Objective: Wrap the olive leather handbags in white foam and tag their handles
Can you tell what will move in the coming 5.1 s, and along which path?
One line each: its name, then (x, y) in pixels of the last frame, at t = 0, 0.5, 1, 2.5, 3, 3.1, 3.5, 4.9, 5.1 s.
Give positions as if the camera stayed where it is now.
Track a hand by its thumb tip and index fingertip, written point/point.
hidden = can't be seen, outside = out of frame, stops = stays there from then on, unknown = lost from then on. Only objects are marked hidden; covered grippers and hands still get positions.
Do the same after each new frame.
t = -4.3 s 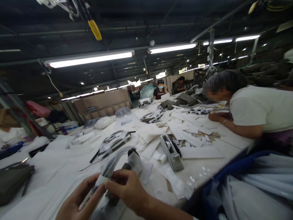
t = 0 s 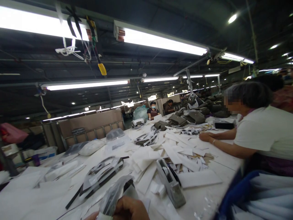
olive handbag wrapped in white foam: hidden (116, 202) (112, 219) outside stops
brown hang tag with string: hidden hidden hidden hidden hidden (190, 143) (184, 146) (148, 211) outside

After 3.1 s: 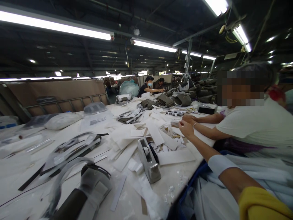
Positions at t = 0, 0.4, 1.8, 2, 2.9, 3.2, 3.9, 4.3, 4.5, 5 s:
olive handbag wrapped in white foam: (81, 197) (81, 197) (81, 197) (81, 197) (81, 197) (81, 197) outside outside outside hidden
brown hang tag with string: (175, 125) (171, 128) (115, 217) outside outside hidden outside outside outside outside
right hand: (179, 123)/(178, 124) (173, 124)/(172, 123) outside/(109, 199) outside/(98, 216) outside unknown

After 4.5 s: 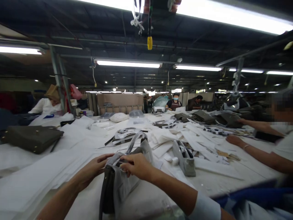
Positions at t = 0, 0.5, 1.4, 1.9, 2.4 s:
brown hang tag with string: (123, 161) (123, 158) (109, 161) (93, 166) (92, 169)
left hand: (113, 159)/(116, 155) (101, 162)/(100, 148) (105, 163)/(109, 149) (91, 166)/(93, 146) (95, 170)/(102, 142)
right hand: (121, 166)/(118, 163) (125, 159)/(121, 156) (116, 157)/(110, 154) (118, 171)/(114, 160) (103, 162)/(96, 158)

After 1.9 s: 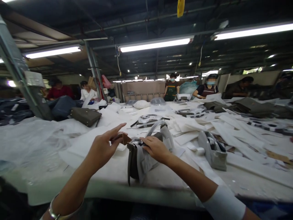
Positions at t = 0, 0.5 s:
left hand: (124, 138)/(124, 124) (127, 142)/(131, 122)
right hand: (143, 148)/(139, 138) (132, 138)/(127, 134)

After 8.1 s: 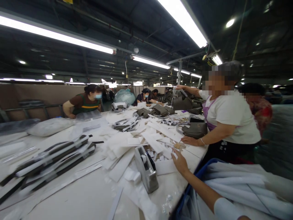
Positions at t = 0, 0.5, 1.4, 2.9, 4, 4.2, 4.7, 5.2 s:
olive handbag with gold clasp: hidden (107, 137) (107, 137) (75, 197) outside outside outside outside
olive leather handbag: hidden (98, 118) (70, 152) outside stops
right hand: (173, 152)/(171, 147) (135, 147)/(133, 144) (70, 162)/(83, 160) (87, 173)/(97, 158) outside outside outside outside/(99, 195)

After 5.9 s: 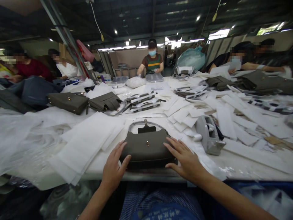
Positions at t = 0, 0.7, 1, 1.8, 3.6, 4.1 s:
white foam sheet: (82, 145) (82, 145) (82, 145) (75, 140) hidden hidden
white foam sheet: hidden hidden hidden hidden (90, 133) (82, 121)
left hand: (129, 155)/(127, 142) (146, 172)/(149, 157) (147, 169)/(148, 155) (147, 169)/(147, 154) (87, 132)/(76, 129) (71, 114)/(63, 110)
right hand: (166, 165)/(163, 144) (162, 168)/(154, 156) (115, 146)/(110, 145) (96, 128)/(90, 128) unknown

